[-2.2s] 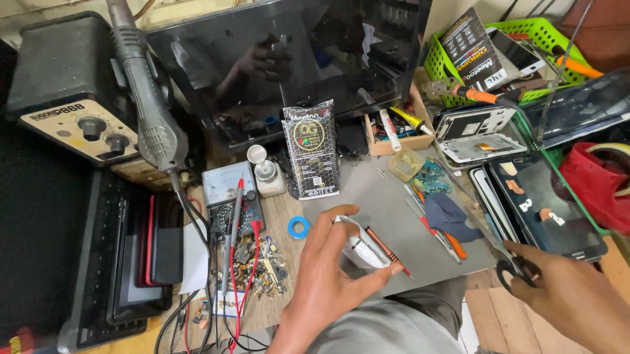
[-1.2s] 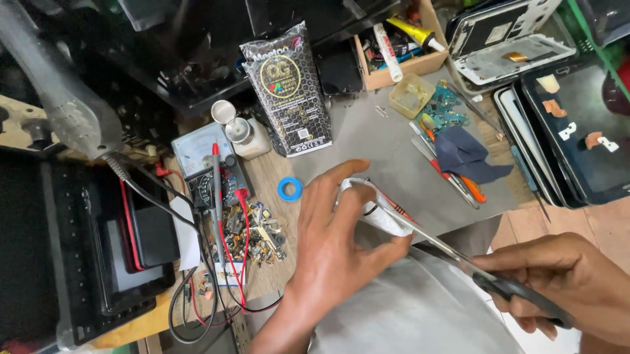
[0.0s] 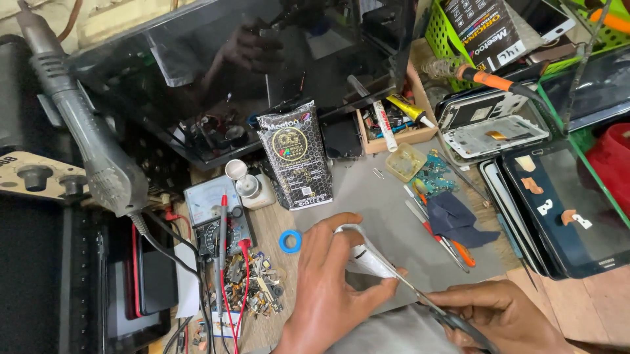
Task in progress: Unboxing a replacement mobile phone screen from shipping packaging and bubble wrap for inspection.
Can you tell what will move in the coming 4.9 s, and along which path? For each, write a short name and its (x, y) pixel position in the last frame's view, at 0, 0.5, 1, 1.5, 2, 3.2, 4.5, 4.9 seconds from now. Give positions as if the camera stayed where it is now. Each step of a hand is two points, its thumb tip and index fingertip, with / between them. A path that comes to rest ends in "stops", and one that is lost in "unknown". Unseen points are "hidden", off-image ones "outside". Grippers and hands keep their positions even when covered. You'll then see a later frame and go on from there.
black-handled scissors: (431, 306) (491, 244) (481, 245) (472, 259) stops
white Note 8 bubble sleeve: (367, 258) (335, 254) (306, 261) (352, 274) (323, 259) (343, 292) stops
replacement phone screen: hidden (335, 252) (347, 267) (359, 283) (375, 254) (377, 211) (404, 189) (419, 188)
left hand: (402, 269)/(364, 247) (382, 271)/(330, 237) (263, 246)/(285, 212) (387, 289)/(349, 229) (381, 270)/(370, 218) (340, 268)/(386, 257) (347, 265)/(362, 257) (343, 254)/(369, 234)
right hand: (443, 329)/(422, 301) (502, 270)/(503, 249) (486, 269)/(495, 257) (409, 295)/(391, 279) (381, 267)/(374, 277) (415, 219)/(422, 192) (440, 180)/(438, 175) (455, 176)/(454, 165)

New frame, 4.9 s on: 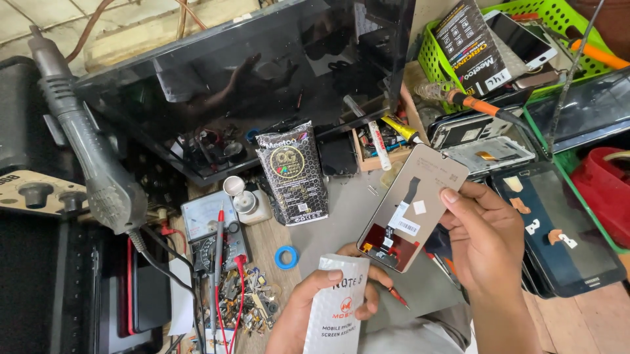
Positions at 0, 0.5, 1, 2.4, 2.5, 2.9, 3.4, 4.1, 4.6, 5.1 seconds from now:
white Note 8 bubble sleeve: (337, 308) (311, 302) (308, 301) (275, 304) (275, 304) (274, 302) (282, 307) (304, 320) (292, 261) (235, 259)
replacement phone screen: (412, 207) (401, 217) (398, 216) (381, 151) (380, 150) stops
left hand: (339, 273)/(365, 253) (281, 244)/(332, 242) (279, 246)/(329, 243) (241, 281)/(277, 253) (241, 280)/(278, 253) (242, 286)/(281, 249) (269, 307)/(289, 248) outside/(289, 308) (263, 309)/(252, 285) (224, 325)/(226, 299)
right hand: (447, 197)/(446, 186) (433, 198)/(433, 187) (429, 198)/(431, 186) (410, 166)/(405, 174) (409, 164)/(404, 170) (405, 162)/(399, 158) (409, 159)/(399, 153) (367, 263)/(354, 213) (336, 249)/(331, 190) (348, 239)/(339, 222)

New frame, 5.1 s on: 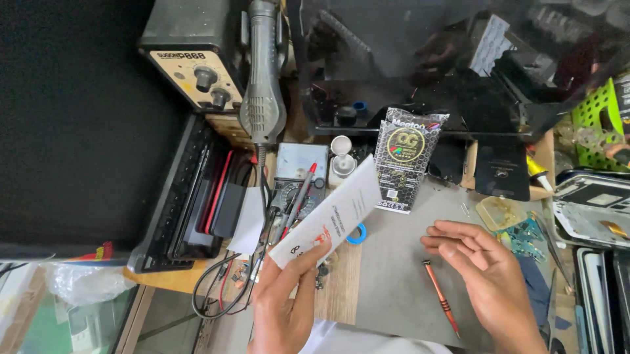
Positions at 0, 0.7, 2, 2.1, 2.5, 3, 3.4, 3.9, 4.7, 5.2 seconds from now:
black-handled scissors: (556, 336) (556, 336) (556, 336) (556, 336) (556, 336) (546, 332) (573, 350) (504, 352) (513, 347) (521, 349)
white Note 8 bubble sleeve: (328, 216) (200, 182) (242, 159) stops
black bubble pouch with gold OG logo: (402, 165) (402, 165) (402, 165) (402, 165) (402, 156) (434, 223) (439, 253) (437, 261) (447, 263) (435, 268)
left hand: (306, 270)/(324, 249) (179, 198)/(150, 170) (391, 302)/(394, 301) (439, 205)/(417, 190) (431, 175)/(406, 129) (445, 247)/(441, 203) (445, 271)/(443, 236) (445, 276)/(439, 242) (468, 283)/(466, 240) (445, 288)/(442, 244)
right hand: (443, 247)/(435, 227) (436, 248)/(428, 233) (429, 179)/(440, 156) (444, 210)/(451, 190) (568, 327)/(567, 310) outside/(545, 324) outside/(580, 331) outside/(495, 350) outside/(492, 340) outside/(502, 345)

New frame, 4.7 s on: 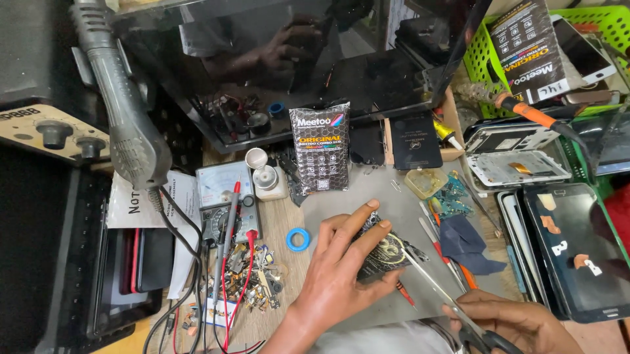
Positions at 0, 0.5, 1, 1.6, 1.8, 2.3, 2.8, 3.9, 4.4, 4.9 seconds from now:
black-handled scissors: (457, 311) (461, 313) (449, 307) (437, 292) (436, 293) (444, 288) (441, 294) (458, 297) (453, 303) (449, 295)
black bubble pouch with gold OG logo: (380, 251) (372, 258) (350, 239) (339, 245) (341, 250) (352, 254) (358, 262) (376, 264) (375, 272) (371, 279)
left hand: (401, 266)/(388, 226) (384, 275)/(367, 237) (343, 251)/(339, 228) (331, 251)/(332, 236) (329, 257)/(337, 238) (342, 258)/(349, 252) (343, 268)/(356, 259) (390, 274)/(378, 256) (389, 285)/(378, 266) (391, 290)/(378, 272)
right hand: (476, 345)/(443, 305) (499, 347)/(451, 309) (474, 345)/(439, 301) (476, 351)/(436, 277) (468, 336)/(434, 272) (481, 312)/(442, 270) (479, 315)/(440, 278) (503, 307)/(457, 285) (487, 324)/(447, 284) (484, 319)/(443, 285)

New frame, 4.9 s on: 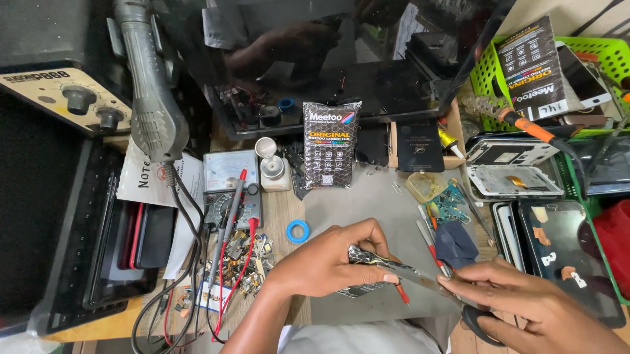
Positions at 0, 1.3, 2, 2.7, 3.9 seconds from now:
black-handled scissors: (445, 291) (444, 288) (489, 282) (502, 284) (491, 269)
black bubble pouch with gold OG logo: (374, 267) (381, 266) (374, 260) (360, 250) (360, 261)
copper-red precision screwdriver: (399, 287) (399, 287) (399, 287) (399, 287) (434, 244)
left hand: (394, 277)/(381, 261) (399, 274)/(383, 262) (391, 266)/(374, 254) (359, 256)/(361, 230) (357, 268)/(379, 247)
right hand: (477, 317)/(439, 283) (479, 318)/(440, 277) (499, 321)/(488, 265) (497, 305)/(500, 273) (417, 262)/(427, 231)

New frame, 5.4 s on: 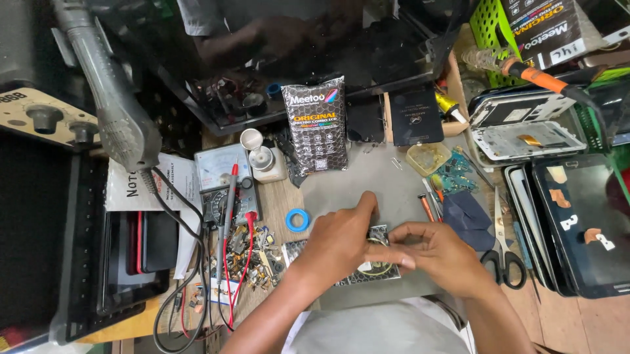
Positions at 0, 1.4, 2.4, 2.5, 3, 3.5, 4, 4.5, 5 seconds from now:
black bubble pouch with gold OG logo: (346, 258) (340, 227) (341, 237) (338, 232) (305, 213) (289, 203) (328, 195) (331, 193) (342, 182)
silver and black phone frame: hidden (392, 218) (404, 242) (399, 235) (389, 216) (395, 209) (377, 207) (382, 209) (388, 211)
left hand: (408, 267)/(368, 220) (336, 257)/(345, 196) (343, 261)/(344, 199) (340, 261)/(339, 197) (318, 250)/(312, 182) (315, 239)/(295, 179) (326, 230)/(338, 179) (337, 206)/(354, 187) (362, 205)/(370, 185)
right hand: (392, 247)/(387, 246) (404, 219)/(402, 189) (400, 290)/(385, 204) (389, 270)/(380, 197) (404, 245)/(395, 190) (414, 240)/(409, 186) (385, 238)/(382, 190) (382, 241)/(387, 185) (383, 243)/(387, 194)

